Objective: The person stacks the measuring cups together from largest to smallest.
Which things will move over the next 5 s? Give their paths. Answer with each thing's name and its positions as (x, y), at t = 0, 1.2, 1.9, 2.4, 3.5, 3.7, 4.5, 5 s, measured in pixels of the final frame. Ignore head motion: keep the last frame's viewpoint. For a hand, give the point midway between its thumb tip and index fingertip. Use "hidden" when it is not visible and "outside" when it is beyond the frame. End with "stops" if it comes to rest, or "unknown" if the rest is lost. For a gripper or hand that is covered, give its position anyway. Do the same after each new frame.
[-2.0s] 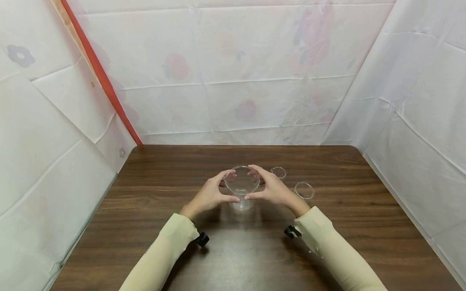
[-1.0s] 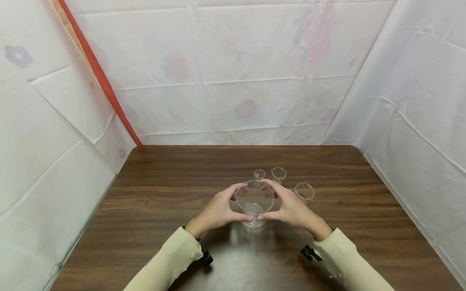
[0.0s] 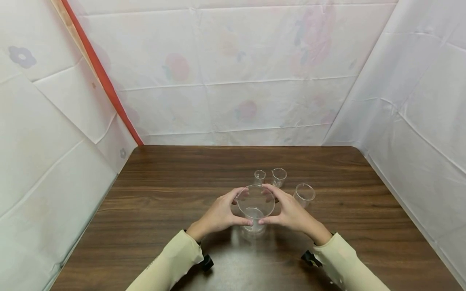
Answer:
right hand: (255, 204) (255, 208) (254, 207) (255, 208) (269, 185) (271, 183) (283, 180) (288, 181)

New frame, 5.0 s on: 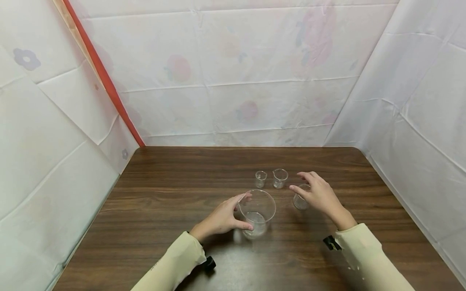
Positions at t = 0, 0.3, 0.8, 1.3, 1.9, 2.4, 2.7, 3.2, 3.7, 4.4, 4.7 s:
second-largest clear glass beaker: (304, 196) (304, 196) (304, 196) (304, 196) (304, 197) (304, 197) (304, 197) (303, 194) (302, 192) (302, 190) (301, 187)
right hand: (289, 182) (292, 182) (296, 187) (297, 191) (298, 192) (298, 192) (297, 192) (296, 190) (295, 187) (296, 184) (295, 183)

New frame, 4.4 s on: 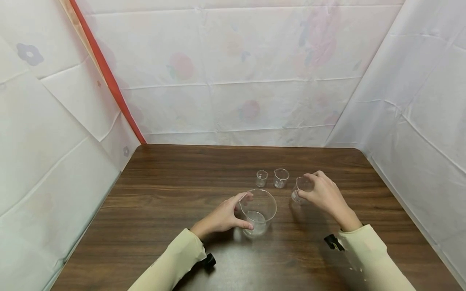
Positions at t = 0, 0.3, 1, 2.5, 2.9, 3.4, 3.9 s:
second-largest clear glass beaker: (303, 190) (302, 188) (302, 183) (294, 178) (288, 180) (281, 184) (274, 188)
right hand: (297, 184) (296, 183) (296, 178) (285, 173) (279, 175) (271, 180) (265, 184)

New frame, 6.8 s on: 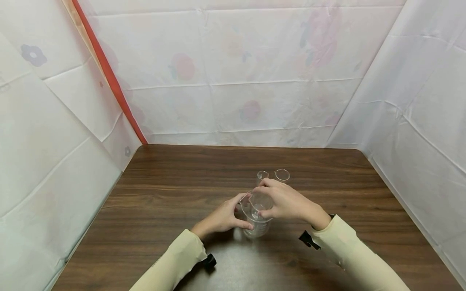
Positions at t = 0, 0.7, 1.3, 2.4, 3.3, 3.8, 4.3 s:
second-largest clear glass beaker: (260, 205) (258, 209) (257, 212) (255, 217) stops
right hand: (250, 204) (249, 208) (247, 210) (247, 214) (248, 217) (247, 217) (246, 214)

